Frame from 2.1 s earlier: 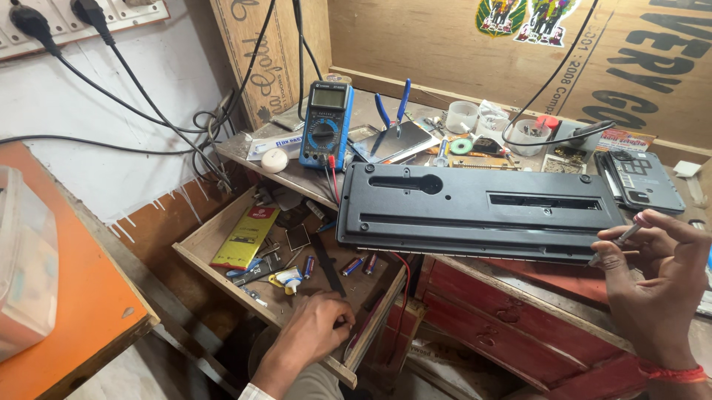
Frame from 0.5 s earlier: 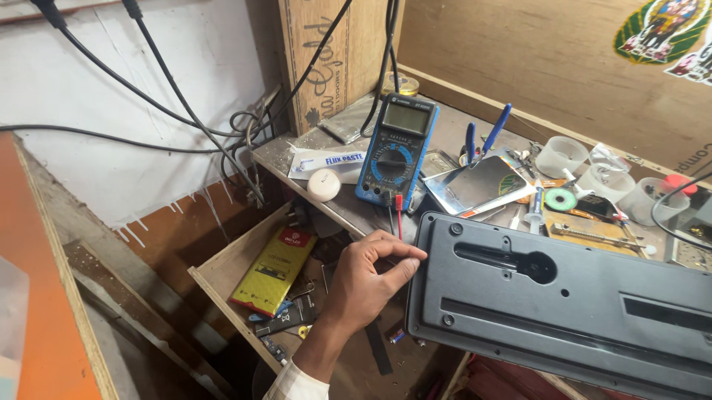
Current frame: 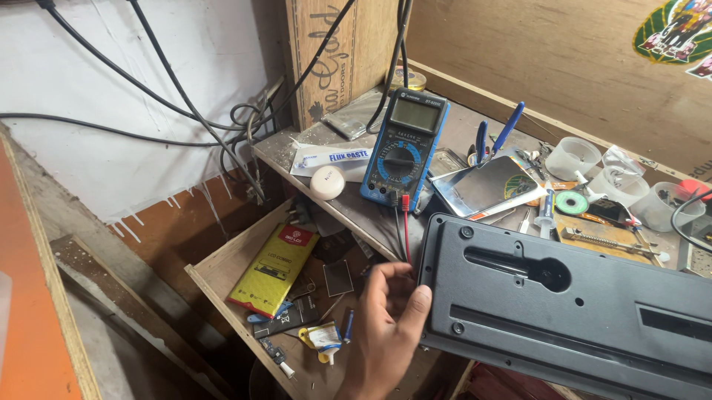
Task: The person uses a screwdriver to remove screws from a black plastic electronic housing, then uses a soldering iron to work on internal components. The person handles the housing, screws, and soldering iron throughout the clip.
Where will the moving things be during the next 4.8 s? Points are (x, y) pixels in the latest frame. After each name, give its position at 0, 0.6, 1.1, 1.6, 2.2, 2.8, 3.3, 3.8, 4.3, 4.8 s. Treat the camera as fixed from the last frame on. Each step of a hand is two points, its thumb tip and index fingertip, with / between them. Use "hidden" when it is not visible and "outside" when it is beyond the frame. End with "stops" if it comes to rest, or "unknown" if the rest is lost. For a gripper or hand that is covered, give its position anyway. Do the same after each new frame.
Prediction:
silver precision screwdriver: hidden (589, 277) (466, 224) (464, 225) (464, 225) (461, 232) (454, 237) (455, 237) (463, 234) (466, 232)
left hand: (427, 289)/(416, 272) (429, 282)/(425, 283) (425, 280)/(429, 279) stops

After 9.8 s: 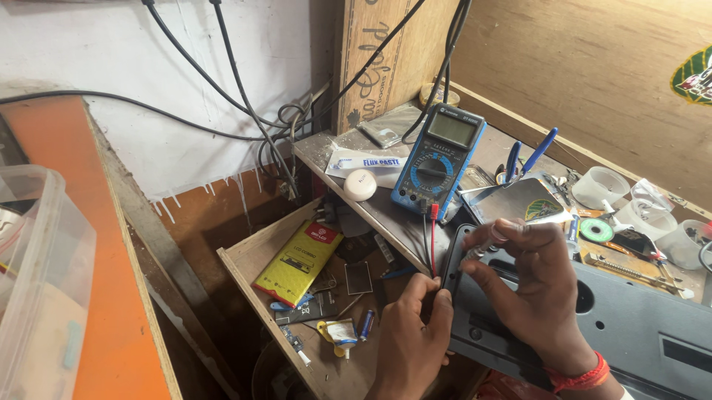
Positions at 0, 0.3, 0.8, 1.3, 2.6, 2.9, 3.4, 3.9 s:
silver precision screwdriver: (482, 248) (476, 247) (474, 243) (484, 235) outside outside outside outside
left hand: (447, 293)/(445, 288) (447, 280)/(440, 303) (454, 274)/(442, 310) (454, 273)/(446, 309) (398, 367)/(406, 365) (402, 375)/(399, 371) (433, 385)/(433, 374) (504, 385)/(504, 375)
right hand: (471, 268)/(503, 230) (479, 258)/(503, 223) (472, 252)/(495, 215) (467, 237)/(507, 208) outside outside outside outside

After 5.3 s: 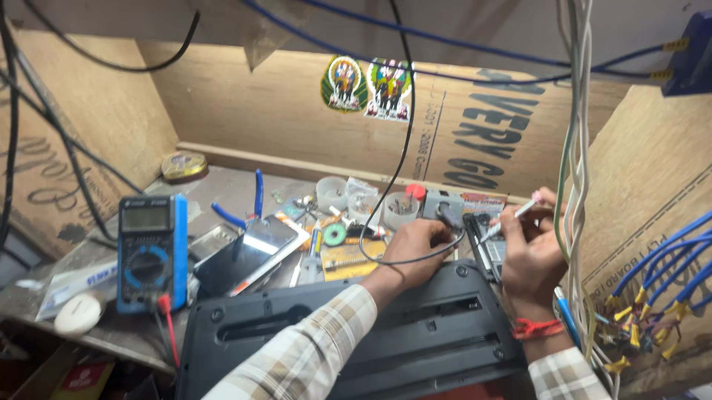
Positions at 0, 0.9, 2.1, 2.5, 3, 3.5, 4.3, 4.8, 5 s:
silver precision screwdriver: (508, 220) (512, 240) (485, 233) (482, 230) (484, 225) (483, 225) (480, 226) (469, 233) (468, 231)
left hand: (451, 247)/(450, 242) (460, 265)/(462, 261) (449, 269)/(455, 265) (437, 270)/(447, 266) (433, 271)/(439, 267) (429, 270)/(434, 267) (435, 271)/(441, 266) (437, 268)/(441, 264) (440, 268)/(444, 262)
right hand: (504, 214)/(538, 195) (510, 231)/(546, 211) (482, 225)/(509, 206) (473, 227)/(499, 205) (472, 224)/(498, 204) (469, 225)/(492, 202) (468, 225)/(490, 203) (460, 233)/(476, 209) (462, 238)/(478, 213)

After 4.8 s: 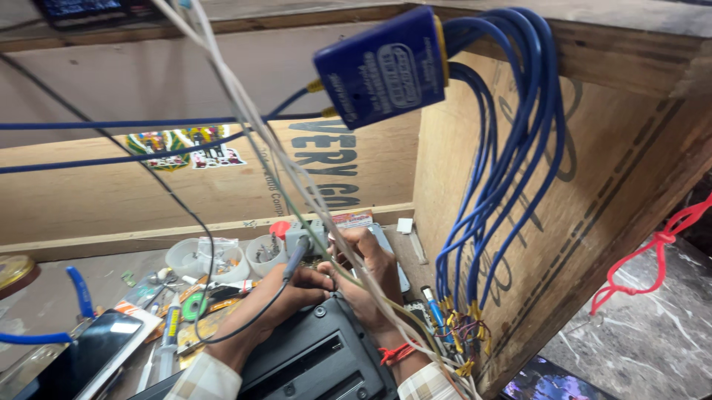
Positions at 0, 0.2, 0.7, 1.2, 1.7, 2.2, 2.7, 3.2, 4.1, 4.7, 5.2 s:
silver precision screwdriver: (334, 258) (332, 256) (337, 257) (346, 257) (347, 250) (354, 229) (343, 236) (342, 238) (351, 240) (345, 243) (341, 247)
left hand: (326, 296)/(331, 289) (330, 295)/(335, 286) (339, 290)/(343, 284) (344, 284)/(349, 279) (346, 281)/(352, 277) (350, 271)/(354, 265) (344, 272)/(349, 266) (346, 272)/(350, 267) (344, 274)/(349, 269) (343, 274)/(348, 270) (339, 277)/(345, 273)
right hand: (327, 260)/(333, 232) (330, 264)/(335, 236) (334, 264)/(336, 232) (345, 259)/(350, 230) (344, 257)/(348, 227) (347, 238)/(356, 203) (333, 244)/(342, 207) (337, 243)/(343, 211) (332, 241)/(354, 209) (332, 245)/(347, 213) (329, 246)/(340, 216)

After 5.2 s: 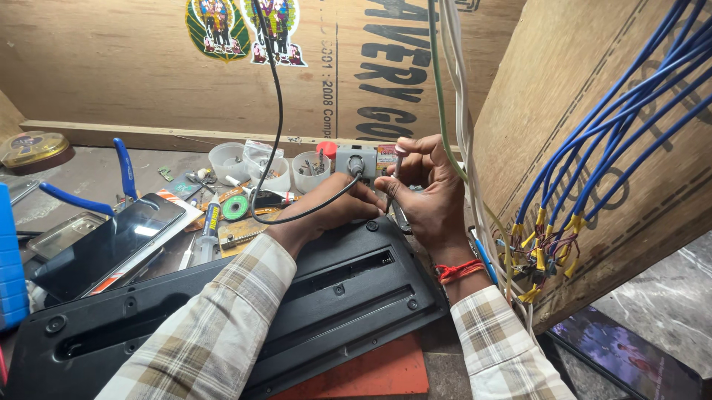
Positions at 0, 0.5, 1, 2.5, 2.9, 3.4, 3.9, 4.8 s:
silver precision screwdriver: (394, 178) (389, 178) (377, 181) (403, 173) (396, 180) (391, 180) (385, 181) (396, 184)
left hand: (378, 215)/(382, 213) (378, 213)/(382, 211) (376, 214)/(377, 216) (374, 221)/(378, 212) (368, 224)/(373, 215) (368, 224)/(372, 214) (365, 226)/(368, 216) (385, 221)/(381, 217)
right hand: (379, 177)/(399, 144) (371, 180)/(388, 147) (368, 187)/(376, 155) (410, 159)/(425, 134) (398, 160)/(413, 137) (395, 163)/(407, 138) (381, 168)/(391, 146) (383, 177)/(403, 149)

